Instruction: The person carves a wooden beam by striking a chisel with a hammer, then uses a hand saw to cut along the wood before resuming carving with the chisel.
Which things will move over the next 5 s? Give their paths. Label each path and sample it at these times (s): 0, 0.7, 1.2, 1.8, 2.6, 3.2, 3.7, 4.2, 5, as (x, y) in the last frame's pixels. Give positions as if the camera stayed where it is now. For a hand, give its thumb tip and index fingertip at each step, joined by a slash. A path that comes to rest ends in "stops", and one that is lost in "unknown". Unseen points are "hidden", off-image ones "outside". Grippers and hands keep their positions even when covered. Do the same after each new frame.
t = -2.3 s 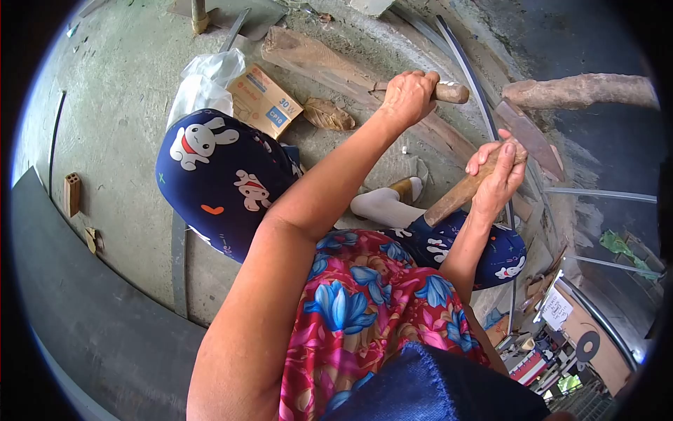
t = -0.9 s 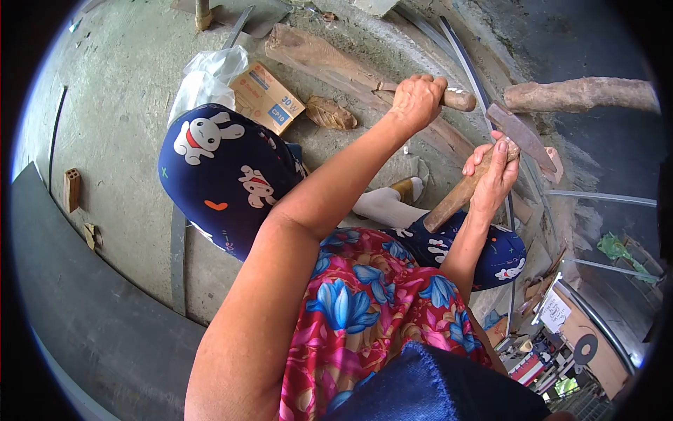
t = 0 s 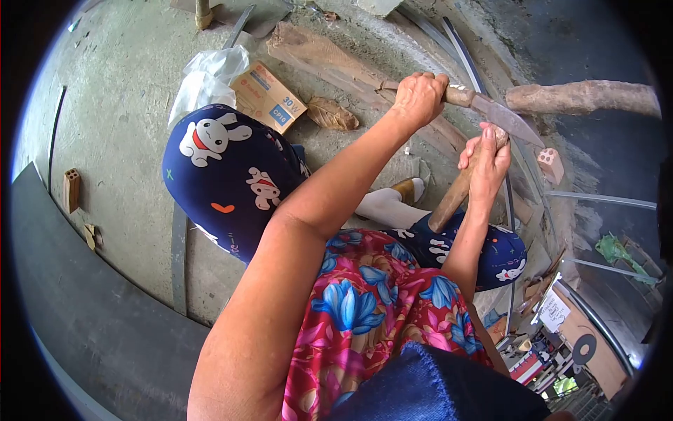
wooden-handled chisel: (429, 91) (432, 100) (432, 95) (438, 112) (436, 99) (433, 86) (433, 84) (434, 87) (436, 101)
wooden-handled hammer: (484, 154) (501, 172) (509, 170) (478, 169) (489, 172) (497, 174) (489, 143) (499, 154) (510, 165)
left hand: (439, 100)/(440, 87) (439, 107)/(442, 95) (439, 105)/(441, 89) (443, 113)/(444, 107) (445, 107)/(446, 94) (438, 95)/(436, 79) (441, 94)/(436, 76) (440, 97)/(436, 82) (445, 106)/(445, 100)
right hand: (490, 129)/(481, 125) (514, 149)/(504, 139) (519, 143)/(513, 132) (477, 141)/(479, 138) unknown

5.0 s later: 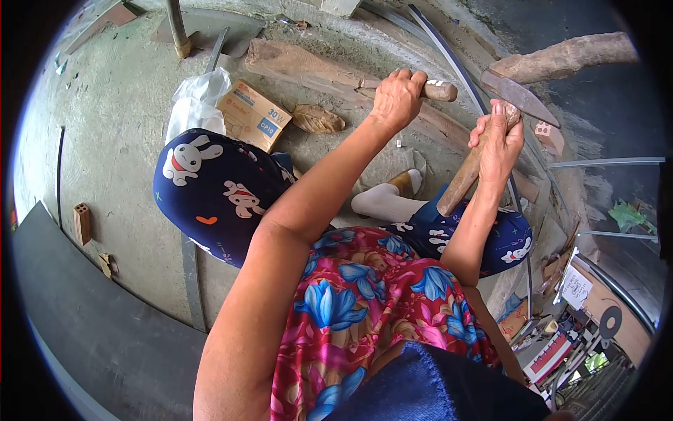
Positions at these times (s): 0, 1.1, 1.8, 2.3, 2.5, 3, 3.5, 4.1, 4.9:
wooden-handled chisel: (410, 87) (399, 65) (412, 89) (410, 84) (408, 82) (406, 78) (404, 78) (416, 96) (357, 51)
wooden-handled hammer: (492, 137) (472, 109) (479, 136) (490, 140) (487, 137) (505, 144) (554, 160) (472, 140) (493, 139)
left hand: (420, 91)/(419, 84) (411, 75)/(399, 61) (422, 92)/(420, 85) (421, 93)/(418, 77) (420, 90)/(417, 77) (417, 86)/(412, 73) (416, 86)/(410, 72) (418, 101)/(421, 89) (373, 53)/(368, 52)
right hand: (501, 103)/(491, 100) (457, 72)/(457, 80) (479, 102)/(473, 108) (492, 102)/(485, 105) (490, 101)/(480, 101) (512, 106)/(502, 101) (580, 134)/(567, 104) (481, 104)/(470, 106) (496, 112)/(486, 113)

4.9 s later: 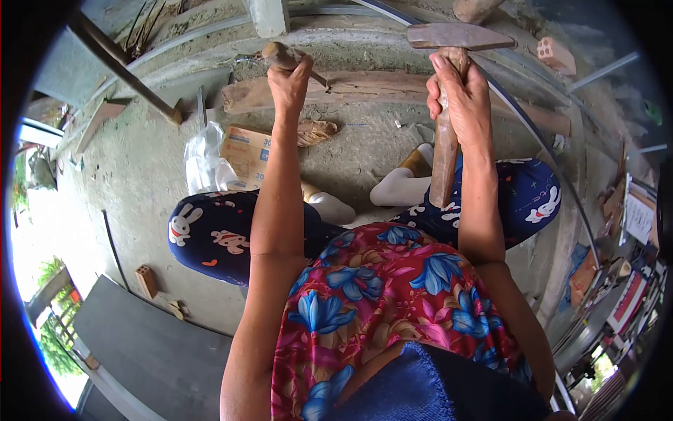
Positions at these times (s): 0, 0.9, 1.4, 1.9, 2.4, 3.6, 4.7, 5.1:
wooden-handled chisel: (293, 64) (296, 65) (299, 66) (295, 67) (284, 56) (296, 65) (298, 65) (394, 105)
wooden-handled hammer: (451, 89) (443, 95) (319, 34) (290, 50) (408, 66) (426, 83) (310, 54) (454, 80)
left hand: (308, 59)/(305, 59) (310, 57)/(308, 59) (315, 58)/(310, 62) (314, 56)/(306, 56) (303, 47)/(300, 52) (310, 58)/(308, 60) (316, 60)/(309, 63) (403, 109)/(398, 95)
right hand: (435, 57)/(432, 63) (418, 65)/(420, 73) (266, 39)/(296, 24) (258, 62)/(282, 44) (364, 63)/(376, 53) (389, 80)/(401, 69) (269, 58)/(287, 47) (420, 60)/(423, 62)

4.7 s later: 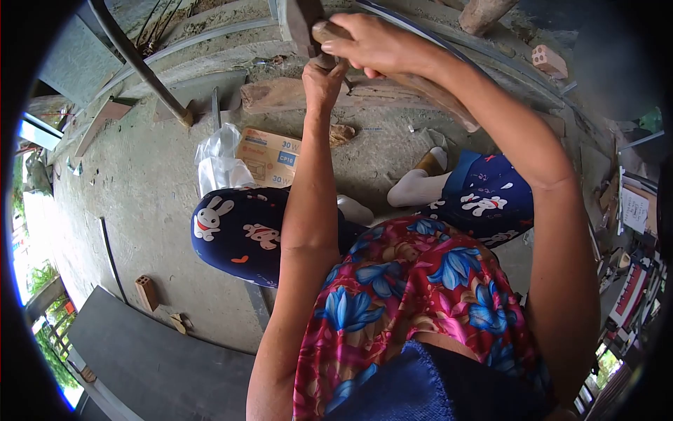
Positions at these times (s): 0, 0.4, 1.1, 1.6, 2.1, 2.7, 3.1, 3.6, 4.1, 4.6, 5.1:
wooden-handled chisel: (328, 65) (417, 106) (393, 87) (388, 83) (381, 74) (378, 71) (390, 66) (379, 68) (378, 67) (381, 69) (372, 65)
wooden-handled hammer: (360, 48) (480, 80) (490, 83) (483, 83) (501, 83) (453, 91) (473, 92) (467, 92) (460, 91) (465, 87) (458, 89)
left hand: (346, 61)/(338, 64) (425, 110)/(421, 96) (398, 90)/(395, 77) (398, 84)/(390, 76) (398, 77)/(385, 65) (396, 73)/(383, 62) (404, 70)/(392, 56) (394, 71)/(380, 57) (393, 69)/(380, 58) (394, 71)/(383, 61) (387, 69)/(372, 58)
right hand: (323, 47)/(335, 41) (455, 61)/(453, 64) (475, 60)/(469, 66) (468, 66)/(462, 69) (493, 58)/(484, 50) (443, 75)/(438, 71) (468, 66)/(454, 58) unknown

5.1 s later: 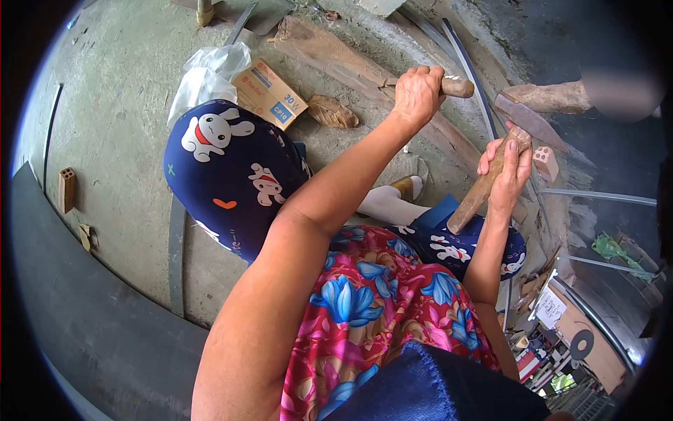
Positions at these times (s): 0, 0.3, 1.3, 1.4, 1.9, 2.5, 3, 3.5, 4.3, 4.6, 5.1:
wooden-handled chisel: (431, 84) (429, 85) (428, 89) (431, 96) (432, 101) (431, 92) (432, 97) (396, 54) stops
wooden-handled hammer: (504, 158) (500, 159) (490, 143) (493, 153) (503, 164) (488, 157) (490, 157) (509, 165) (521, 177) (516, 173) (510, 83)
left hand: (440, 96)/(436, 79) (441, 94)/(436, 80) (439, 99)/(436, 84) (441, 106)/(441, 90) (440, 108)/(440, 98) (438, 102)/(437, 85) (440, 105)/(440, 92) (418, 66)/(405, 58) (409, 61)/(405, 59) stops
right hand: (515, 140)/(507, 122) (510, 138)/(502, 120) (490, 117)/(484, 116) (495, 130)/(489, 129) (511, 142)/(502, 128) (493, 133)/(491, 120) (496, 134)/(490, 130) (522, 147)/(510, 132) (536, 159)/(520, 149) (527, 155)/(515, 139) (505, 51)/(509, 40)

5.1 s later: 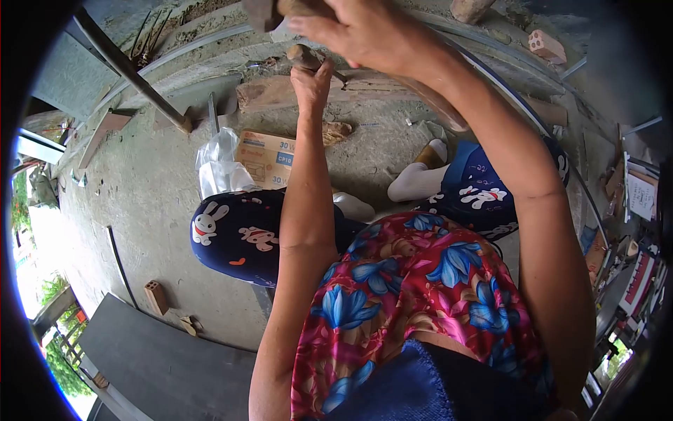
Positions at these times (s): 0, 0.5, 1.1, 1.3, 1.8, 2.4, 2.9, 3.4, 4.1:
wooden-handled chisel: (313, 65) (312, 66) (403, 102) (391, 120) (321, 73) (324, 60) (321, 42) (329, 60) (319, 69)
wooden-handled hammer: (339, 26) (326, 49) (488, 60) (485, 68) (472, 80) stops
left hand: (329, 58)/(325, 61) (334, 55)/(321, 56) (416, 110)/(411, 96) (405, 128)/(403, 113) (333, 69)/(327, 63) (338, 57)/(330, 54) (337, 39)/(331, 33) (344, 60)/(337, 55) (336, 63)/(327, 57)
right hand: (290, 20)/outside (291, 54)/(311, 41) (464, 46)/(465, 33) (459, 56)/(458, 49) (450, 68)/(450, 65) (449, 70)/(451, 67) (452, 68)/(454, 68) (451, 71)/(450, 64) (450, 74)/(451, 68)

